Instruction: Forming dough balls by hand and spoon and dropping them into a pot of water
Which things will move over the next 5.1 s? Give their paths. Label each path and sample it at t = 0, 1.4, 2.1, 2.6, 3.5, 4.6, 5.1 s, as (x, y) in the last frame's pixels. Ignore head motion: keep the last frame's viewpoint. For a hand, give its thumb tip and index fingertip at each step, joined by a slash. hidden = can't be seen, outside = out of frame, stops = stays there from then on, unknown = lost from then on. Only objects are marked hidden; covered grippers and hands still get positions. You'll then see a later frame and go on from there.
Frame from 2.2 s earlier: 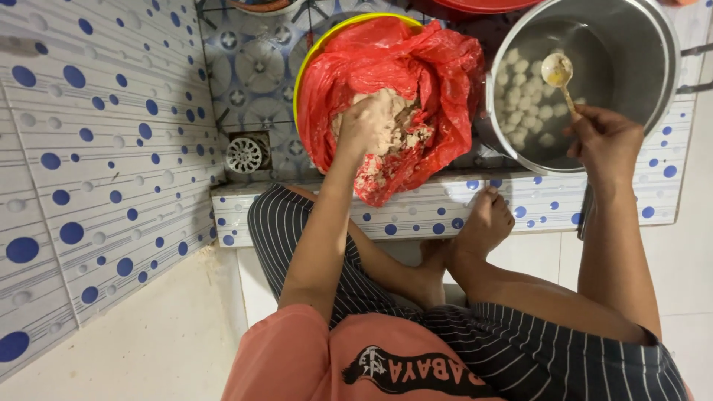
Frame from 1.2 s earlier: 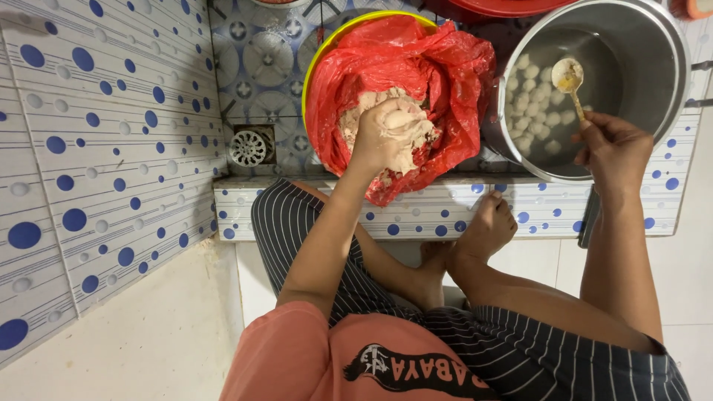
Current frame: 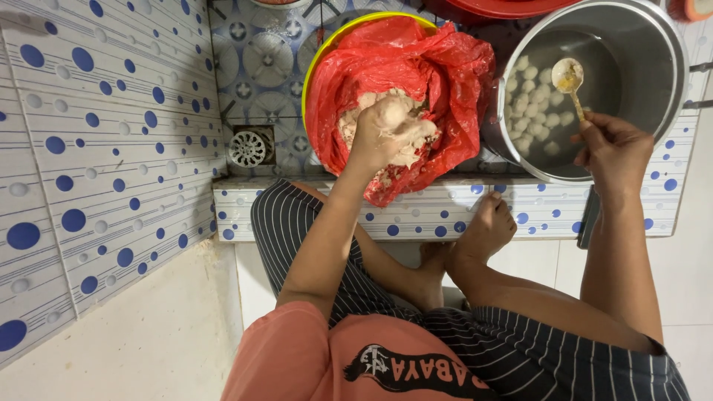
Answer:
small gold spoon: (572, 87) (462, 106) (423, 131) (533, 102) (432, 152) (430, 173) (426, 174)
lump of beige dough: (401, 127) (405, 132) (395, 123) (392, 114) (406, 119) (386, 112) (390, 120)
small dough ball: hidden (405, 121) (407, 122) (521, 85) hidden hidden hidden
left hand: (426, 131)/(417, 110) (436, 136)/(424, 118) (419, 133)/(413, 116) (402, 116)/(400, 107) (398, 104)/(399, 98) (399, 119)/(389, 104) (415, 128)/(398, 109)
right hand: (583, 121)/(580, 117) (498, 144)/(489, 123) (450, 155)/(438, 149) (552, 131)/(549, 122) (458, 168)/(449, 161) (455, 186)/(446, 183) (454, 191)/(445, 182)

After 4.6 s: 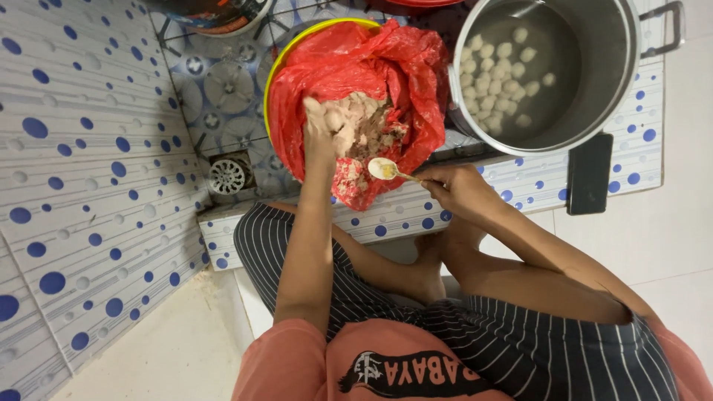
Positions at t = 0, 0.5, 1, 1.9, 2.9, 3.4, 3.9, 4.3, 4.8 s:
small gold spoon: (396, 173) (393, 174) (391, 174) (391, 175) (391, 174) (413, 126) (375, 113) (371, 131) (406, 123)
lump of beige dough: (343, 120) (346, 127) (339, 130) (335, 134) (344, 133) (336, 138) (355, 139) (358, 141) (350, 124)
small dough ball: hidden hidden hidden hidden hidden hidden (356, 130) (355, 127) (393, 114)
left hand: (357, 125)/(344, 112) (373, 130)/(352, 115) (343, 122)/(343, 105) (357, 123)/(349, 125) (371, 128)/(349, 118) (342, 131)/(346, 139) (382, 139)/(368, 130) (384, 132)/(379, 125) (370, 135)/(373, 132)
right hand: (422, 181)/(413, 179) (422, 186)/(413, 178) (421, 184)/(412, 178) (422, 186)/(412, 181) (421, 185)/(414, 180) (447, 151)/(440, 142) (425, 144)/(413, 134) (414, 152)/(398, 143) (444, 147)/(435, 139)

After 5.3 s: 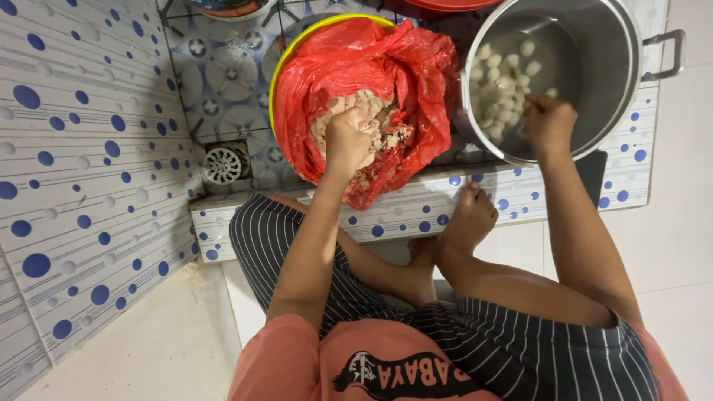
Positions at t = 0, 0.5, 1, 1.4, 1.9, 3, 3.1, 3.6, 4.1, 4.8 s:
small gold spoon: (514, 92) (402, 153) (394, 166) (397, 179) (396, 179) (393, 181) (392, 181) (390, 181) (437, 111) (378, 112)
lump of beige dough: (356, 117) (364, 125) (356, 114) (360, 113) (358, 112) (352, 118) (354, 119) (354, 120) (352, 127) (357, 131)
left hand: (373, 128)/(369, 125) (359, 104)/(367, 105) (366, 112)/(356, 107) (369, 119)/(352, 107) (370, 110)/(351, 93) (367, 118)/(356, 108) (384, 126)/(359, 109) (379, 115)/(369, 107) (372, 107)/(365, 127) (387, 121)/(375, 123)
right hand: (526, 106)/(524, 98) (424, 168)/(416, 163) (423, 179)/(414, 173) (425, 187)/(417, 186) (423, 187)/(416, 187) (422, 192)/(413, 187) (421, 192)/(413, 188) (420, 192)/(411, 187) (473, 138)/(467, 127) (428, 141)/(415, 131)

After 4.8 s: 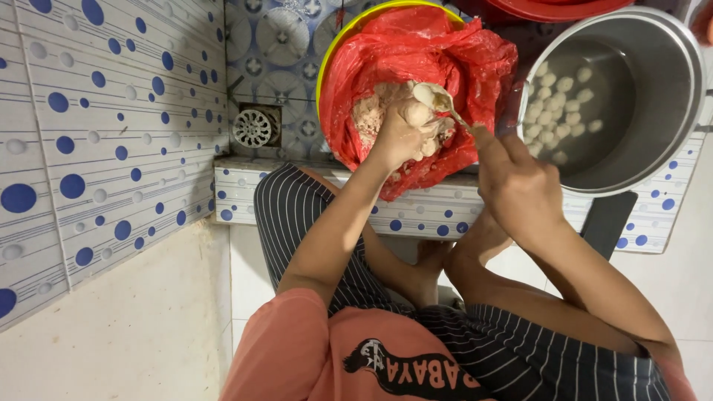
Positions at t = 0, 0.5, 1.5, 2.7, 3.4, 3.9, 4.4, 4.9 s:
small gold spoon: (448, 107) (459, 129) (486, 123) (545, 183) outside outside (636, 154) (511, 95)
lump of beige dough: (412, 123) (406, 108) (424, 114) (408, 107) (452, 142) (425, 154) (422, 150) (424, 127)
small dough ball: (418, 114) (450, 119) hidden hidden hidden hidden hidden hidden
left hand: (446, 118)/(433, 118) (428, 126)/(431, 120) (450, 112)/(430, 103) (386, 80)/(403, 80) (498, 138)/(482, 142) (460, 161)/(446, 124) (427, 124)/(439, 143) (457, 124)/(443, 122)
right hand: (492, 147)/(481, 134) (490, 160)/(483, 149) (516, 155)/(511, 154) (573, 222)/(566, 209) outside outside (644, 216)/(640, 198) (541, 145)/(539, 127)

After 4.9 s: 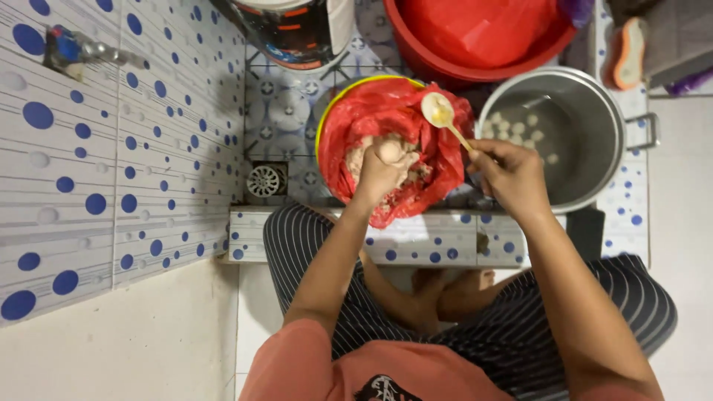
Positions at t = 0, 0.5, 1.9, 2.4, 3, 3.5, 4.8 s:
small gold spoon: (447, 121) (439, 122) (408, 157) (485, 121) (506, 150) (426, 171) (448, 157)
lump of beige dough: (392, 157) (393, 150) (389, 154) (381, 146) (385, 145) (386, 153) (385, 153)
small dough ball: hidden hidden (394, 155) (477, 110) hidden hidden hidden
left hand: (418, 152)/(407, 152) (414, 153)/(406, 138) (403, 176)/(405, 162) (391, 163)/(392, 158) (395, 157)/(388, 155) (404, 155)/(389, 142) (413, 159)/(397, 146)
right hand: (477, 155)/(473, 142) (467, 152)/(463, 142) (428, 182)/(420, 176) (505, 152)/(500, 143) (518, 169)/(517, 164) (453, 190)/(445, 183) (468, 187)/(464, 178)

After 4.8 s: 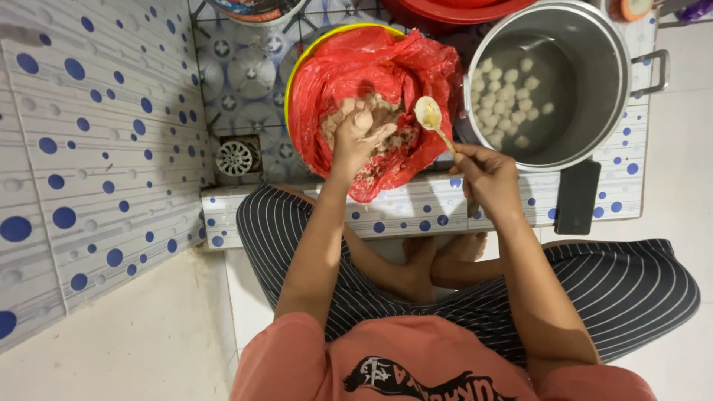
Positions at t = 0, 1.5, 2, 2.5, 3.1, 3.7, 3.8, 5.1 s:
small gold spoon: (436, 125) (432, 127) (431, 126) (429, 127) (397, 126) (401, 142) (426, 123) (387, 160)
lump of beige dough: (365, 123) (365, 140) (370, 139) (366, 140) (375, 147) (364, 123) stops
small dough ball: hidden (360, 135) (366, 138) (367, 138) (369, 139) (389, 131) (416, 109) hidden
left hand: (397, 128)/(379, 114) (399, 142)/(385, 142) (396, 146)/(384, 135) (376, 129)/(379, 129) (407, 140)/(396, 143) (379, 145)/(375, 143) (376, 140)/(374, 137) (356, 111)/(359, 124)
right hand: (459, 159)/(455, 148) (456, 159)/(452, 148) (456, 158)/(452, 148) (456, 161)/(452, 148) (442, 159)/(426, 147) (432, 164)/(425, 160) (453, 152)/(445, 156) (406, 182)/(403, 174)

